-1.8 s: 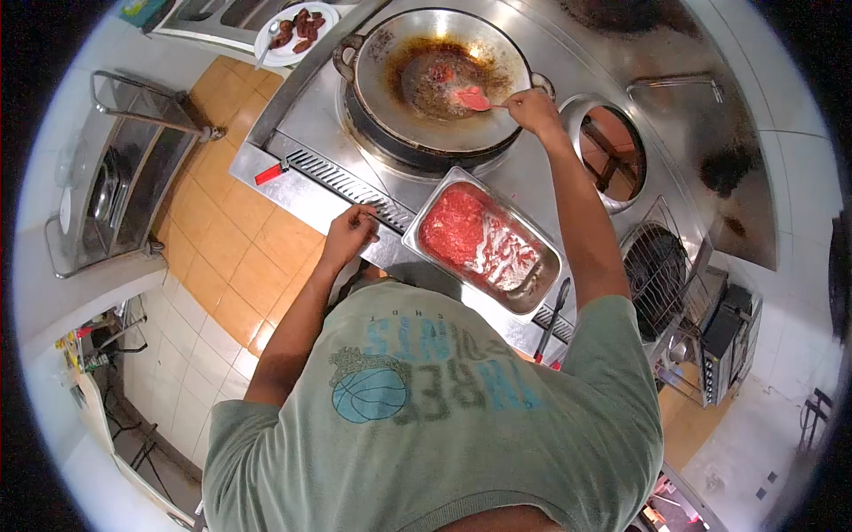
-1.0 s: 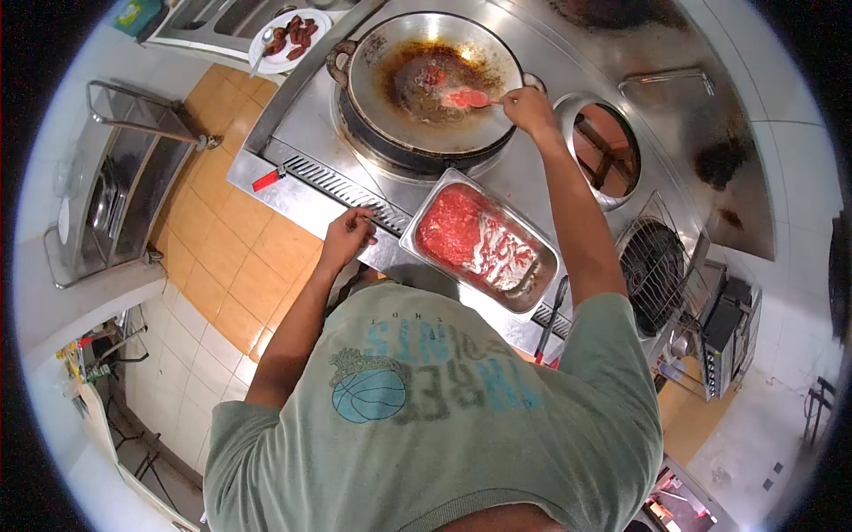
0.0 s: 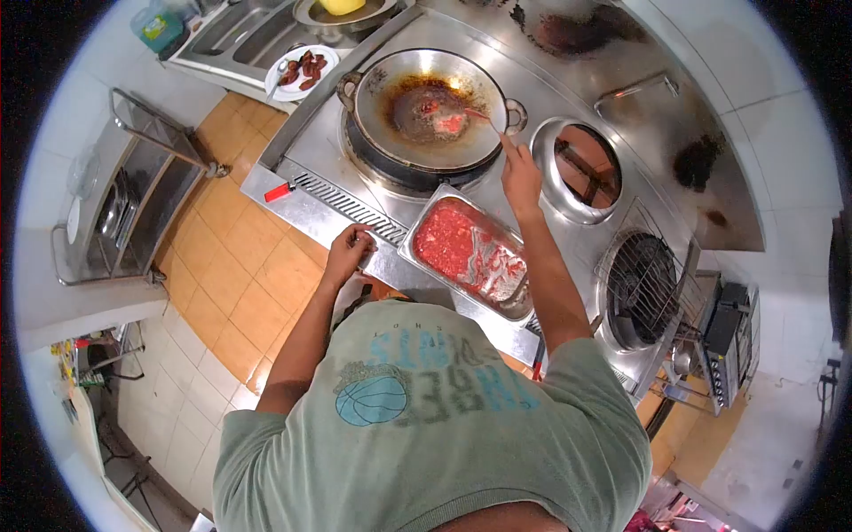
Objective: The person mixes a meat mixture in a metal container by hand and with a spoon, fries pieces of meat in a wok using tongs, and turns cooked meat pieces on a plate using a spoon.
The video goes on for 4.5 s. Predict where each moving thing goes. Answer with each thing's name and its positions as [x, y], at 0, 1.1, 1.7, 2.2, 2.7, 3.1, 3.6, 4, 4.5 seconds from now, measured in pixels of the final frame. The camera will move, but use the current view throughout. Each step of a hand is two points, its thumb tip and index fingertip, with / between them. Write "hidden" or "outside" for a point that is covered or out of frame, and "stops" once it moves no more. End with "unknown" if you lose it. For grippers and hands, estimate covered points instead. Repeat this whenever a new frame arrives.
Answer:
metal spoon with red mixture: [491, 125] [484, 252] [512, 270] [509, 284] [465, 278] [463, 259] [479, 270] [494, 262] [490, 276]
right hand: [511, 159]/[502, 136] [494, 264]/[486, 255] [520, 282]/[515, 268] [520, 300]/[518, 286] [471, 301]/[472, 284] [467, 283]/[467, 263] [478, 288]/[482, 268] [490, 284]/[497, 266] [488, 301]/[491, 285]

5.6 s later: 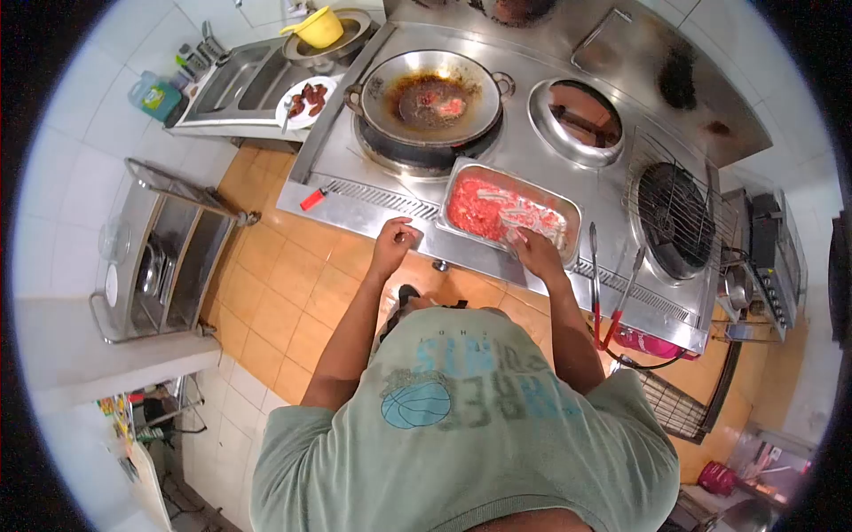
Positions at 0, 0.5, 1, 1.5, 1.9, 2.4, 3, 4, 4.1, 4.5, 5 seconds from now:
metal spoon with red mixture: [509, 233] [522, 255] [522, 255] hidden hidden hidden hidden hidden hidden hidden hidden
left hand: [414, 236]/[413, 235] [460, 315]/[455, 301] [442, 388]/[439, 384] [406, 476]/[405, 471] outside outside outside stops
right hand: [514, 237]/[518, 229] [559, 285]/[561, 273] [524, 311]/[538, 311] [390, 452]/[406, 444] outside outside outside outside outside outside outside

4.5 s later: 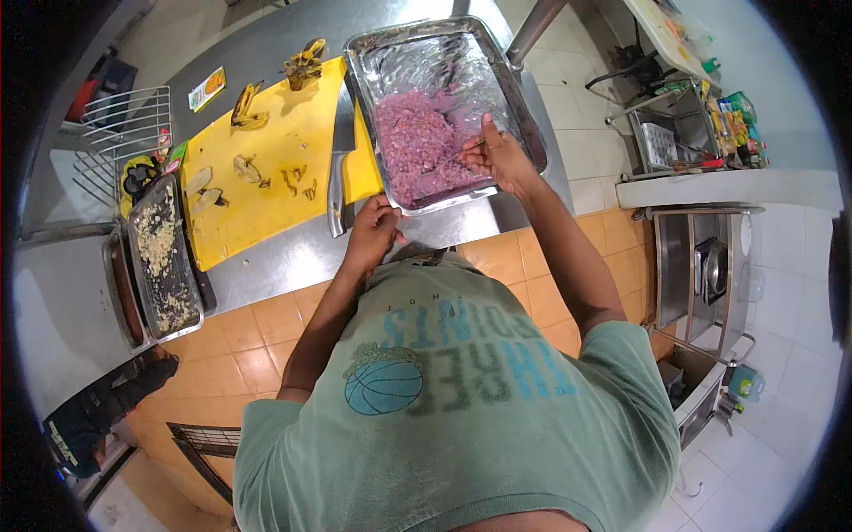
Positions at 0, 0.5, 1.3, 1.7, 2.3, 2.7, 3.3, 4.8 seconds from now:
metal spoon with purple mixture: [455, 160] [464, 120] [432, 98] [480, 106] [473, 139] [467, 133] [491, 166] [440, 199]
right hand: [486, 114]/[466, 147] [493, 88]/[469, 111] [445, 109]/[436, 100] [496, 111]/[484, 103] [495, 144]/[484, 138] [487, 138]/[475, 130] [502, 173]/[494, 165] [463, 220]/[460, 205]

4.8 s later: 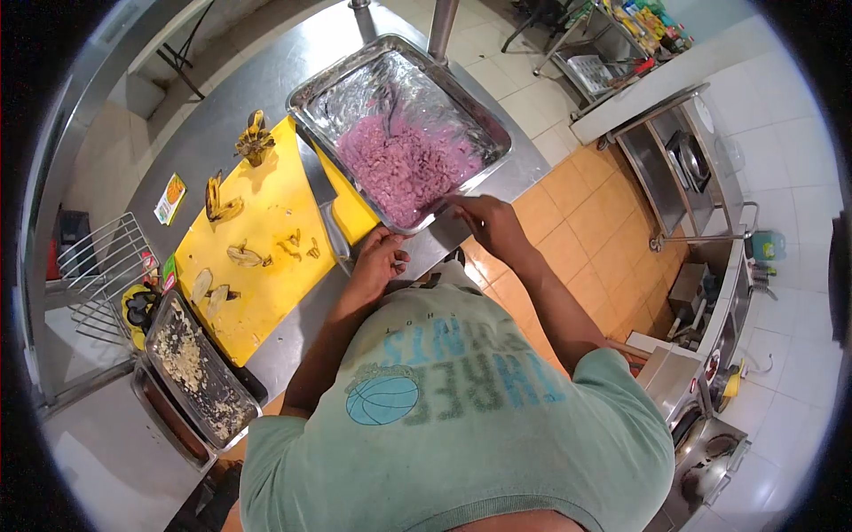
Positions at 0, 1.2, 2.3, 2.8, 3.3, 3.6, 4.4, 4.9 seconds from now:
metal spoon with purple mixture: [434, 206] [474, 124] [481, 134] [455, 134] [478, 69] [485, 65] [470, 146] [466, 176]
right hand: [462, 215]/[454, 204] [495, 137]/[485, 128] [494, 143]/[488, 141] [480, 126]/[465, 141] [543, 45]/[517, 53] [538, 32]/[524, 37] [492, 161]/[482, 147] [478, 162]/[473, 171]

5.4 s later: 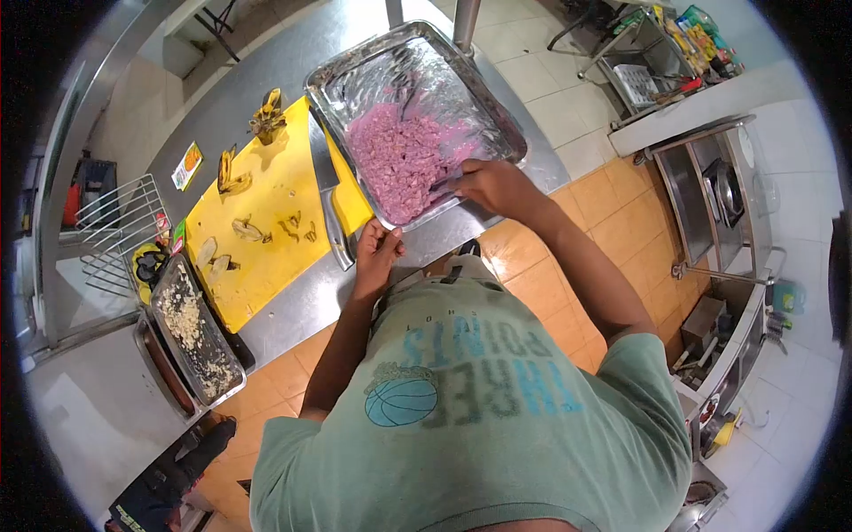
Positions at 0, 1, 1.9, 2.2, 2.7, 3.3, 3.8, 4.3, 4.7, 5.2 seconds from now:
metal spoon with purple mixture: [443, 182] [475, 146] [477, 179] [473, 225] hidden hidden hidden hidden hidden hidden
red-handled metal tongs: hidden hidden hidden hidden [549, 528] [549, 528] outside [645, 513] [661, 490] [667, 486]
metal tray of purple mixture: [414, 122] [403, 125] [411, 132] [424, 139] [424, 139] hidden hidden hidden hidden hidden
left hand: [396, 229]/[394, 225] [397, 231]/[394, 226] [394, 238]/[395, 227] [416, 278]/[412, 261] [535, 434]/[535, 429] [601, 455]/[598, 452] [617, 463]/[615, 461] [625, 450]/[623, 447] [614, 422]/[611, 418] [645, 413]/[644, 410]
right hand: [462, 196]/[457, 187] [494, 155]/[492, 153] [488, 203]/[490, 198] [480, 260]/[501, 242] [533, 472]/[531, 472] [547, 525]/outside outside [632, 526]/[636, 529] [652, 505]/[653, 508] [661, 500]/[659, 502]

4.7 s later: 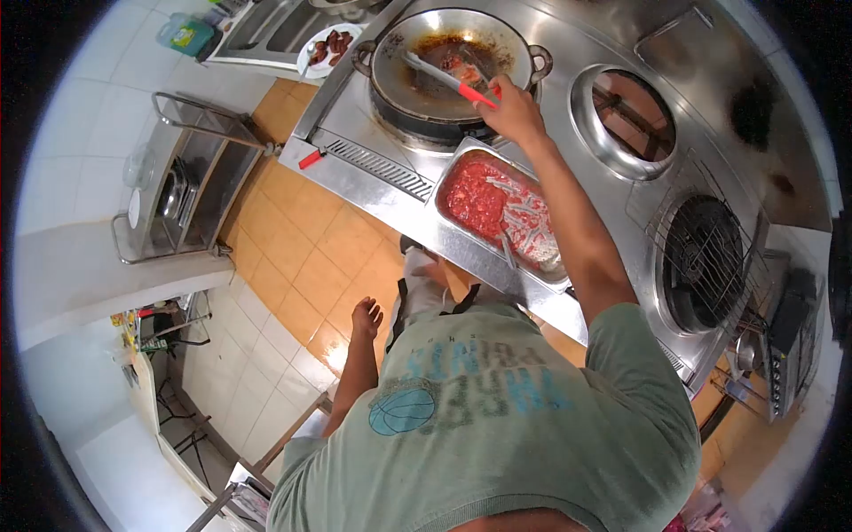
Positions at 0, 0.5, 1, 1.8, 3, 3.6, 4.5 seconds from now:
red-handled metal tongs: [453, 80] [433, 78] [432, 68] [434, 57] [451, 58] [410, 85] [407, 93]
left hand: [366, 298]/[369, 295] [338, 245]/[340, 244] [330, 238]/[333, 233] [344, 241]/[346, 234] [352, 222]/[354, 218] [334, 227]/[337, 220] [322, 231]/[326, 223]
right hand: [477, 104]/[494, 86] [441, 104]/[462, 88] [437, 98]/[461, 90] [442, 76]/[458, 78] [449, 85]/[469, 76] [399, 108]/[414, 99] [393, 122]/[407, 114]

